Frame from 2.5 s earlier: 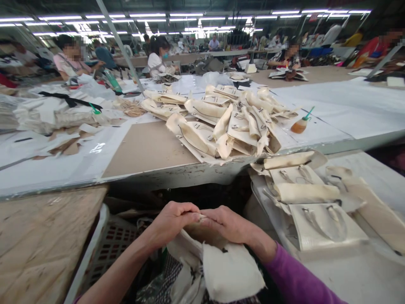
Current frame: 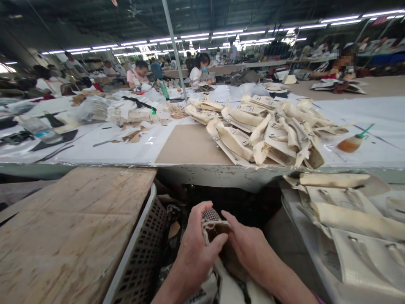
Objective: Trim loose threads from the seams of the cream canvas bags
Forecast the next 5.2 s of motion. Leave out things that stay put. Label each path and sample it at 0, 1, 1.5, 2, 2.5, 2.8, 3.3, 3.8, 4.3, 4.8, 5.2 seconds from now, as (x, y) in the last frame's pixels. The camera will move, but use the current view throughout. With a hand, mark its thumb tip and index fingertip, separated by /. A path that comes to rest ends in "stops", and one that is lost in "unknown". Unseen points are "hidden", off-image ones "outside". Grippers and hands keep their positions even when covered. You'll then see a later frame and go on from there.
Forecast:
cream canvas bag: (225, 270) (232, 260) (221, 251) (227, 229) (231, 236) (237, 246) (244, 253) (246, 257) (244, 256) (245, 257) (248, 263)
left hand: (219, 233)/(212, 210) (236, 291)/(237, 237) (218, 235)/(222, 231) (222, 214)/(225, 216) (213, 235)/(213, 240) (227, 238)/(236, 229) (236, 231)/(247, 232) (242, 235)/(248, 232) (238, 232)/(237, 239) (247, 233)/(244, 237) (255, 237)/(259, 242)
right hand: (230, 232)/(221, 213) (260, 250)/(251, 219) (251, 214)/(245, 200) (252, 209)/(240, 205) (250, 230)/(242, 233) (244, 237)/(235, 227) (254, 237)/(249, 232) (255, 233)/(250, 237) (253, 231)/(249, 234) (255, 234)/(254, 230) (258, 247)/(254, 245)

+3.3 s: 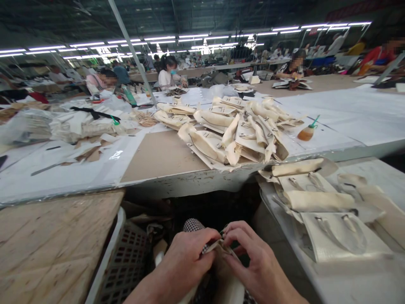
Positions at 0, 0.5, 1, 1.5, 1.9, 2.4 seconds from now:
cream canvas bag: (220, 279) (223, 283) (221, 282) (222, 283) (225, 289) (227, 287)
left hand: (211, 253)/(223, 250) (218, 255)/(225, 248) (215, 252)/(214, 261) (223, 251)/(221, 257) (231, 254)/(236, 258) (229, 250)/(231, 257)
right hand: (231, 255)/(224, 250) (231, 249)/(226, 256) (228, 248)/(224, 254) (230, 251)/(230, 246) (236, 265)/(231, 263) (236, 258)/(228, 264)

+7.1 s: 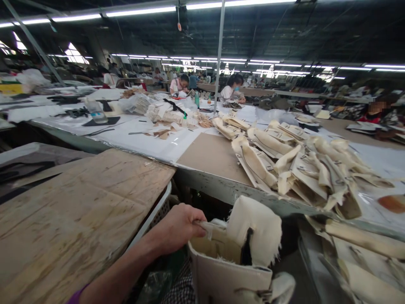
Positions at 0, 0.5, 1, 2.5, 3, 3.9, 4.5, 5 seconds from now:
cream canvas bag: (234, 262) (243, 257) (246, 271) (250, 276) stops
left hand: (205, 236)/(208, 238) (220, 242)/(223, 247) (223, 247)/(226, 252) (227, 236)/(229, 244) (226, 241)/(231, 244) (224, 240)/(229, 243) (229, 241)/(231, 244) (235, 242)/(231, 234)

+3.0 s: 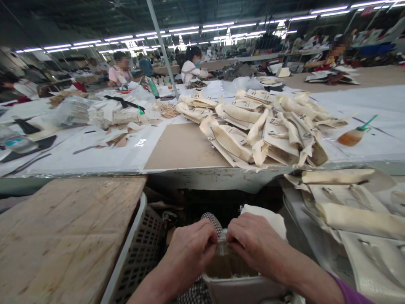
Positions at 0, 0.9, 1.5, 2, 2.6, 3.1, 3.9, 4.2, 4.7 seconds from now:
cream canvas bag: (240, 274) (238, 274) (238, 273) (239, 276) (237, 278) (239, 281) (243, 272) (244, 272) (249, 277)
left hand: (208, 245)/(213, 248) (206, 247)/(210, 250) (211, 246)/(212, 250) (216, 245)/(211, 237) (203, 249)/(212, 252) (196, 253)/(207, 255) (211, 241)/(209, 249) (213, 245)/(211, 246) (222, 244)/(225, 252)
right hand: (232, 241)/(233, 244) (228, 243)/(227, 244) (230, 241)/(229, 244) (227, 244)/(228, 246) (221, 247)/(241, 258) (222, 244)/(235, 258) (227, 240)/(230, 248) (235, 242)/(242, 253) (237, 248)/(235, 252)

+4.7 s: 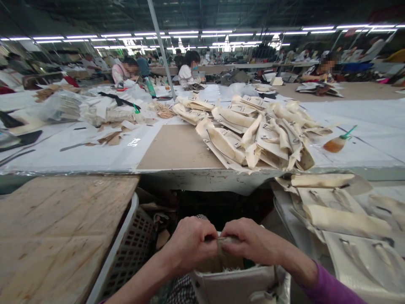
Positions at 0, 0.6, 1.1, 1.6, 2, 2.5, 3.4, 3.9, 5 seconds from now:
cream canvas bag: (239, 275) (231, 254) (234, 263) (233, 280) (233, 283) (232, 284) (234, 279) (235, 276) (239, 275)
left hand: (214, 244)/(217, 252) (214, 228)/(218, 234) (213, 233)/(218, 241) (212, 244)/(218, 253) (214, 245)/(219, 255) (213, 245)/(218, 255) (215, 250)/(213, 256) (218, 249)/(220, 246) (218, 240)/(222, 245)
right hand: (229, 247)/(227, 252) (226, 236)/(222, 234) (230, 238)/(227, 233) (230, 240)/(228, 245) (232, 245)/(228, 246) (236, 248)/(228, 251) (232, 247)/(227, 249) (237, 249)/(225, 234) (234, 242)/(229, 232)

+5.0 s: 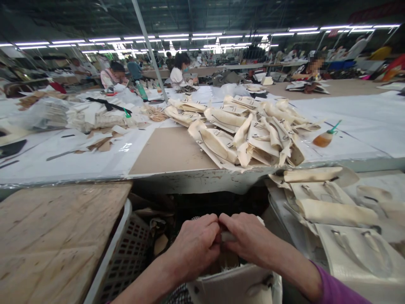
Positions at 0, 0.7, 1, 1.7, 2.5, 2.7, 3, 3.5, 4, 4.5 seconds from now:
cream canvas bag: (233, 275) (230, 272) (230, 271) (233, 274) (231, 266) (231, 266) (232, 269) (233, 270) (235, 278) (234, 263)
left hand: (211, 242)/(215, 246) (210, 241)/(212, 247) (209, 239)/(215, 239) (211, 239)/(219, 239) (210, 236)/(207, 243) (211, 236)/(209, 240) (211, 240)/(208, 243) (215, 241)/(213, 246) (222, 241)/(219, 243) (211, 239)/(218, 233)
right hand: (227, 242)/(223, 232) (222, 240)/(229, 249) (221, 239)/(225, 247) (226, 243)/(230, 247) (225, 237)/(231, 245) (227, 236)/(232, 245) (226, 239)/(231, 248) (227, 241)/(231, 249) (232, 237)/(231, 247) (231, 236)/(228, 242)

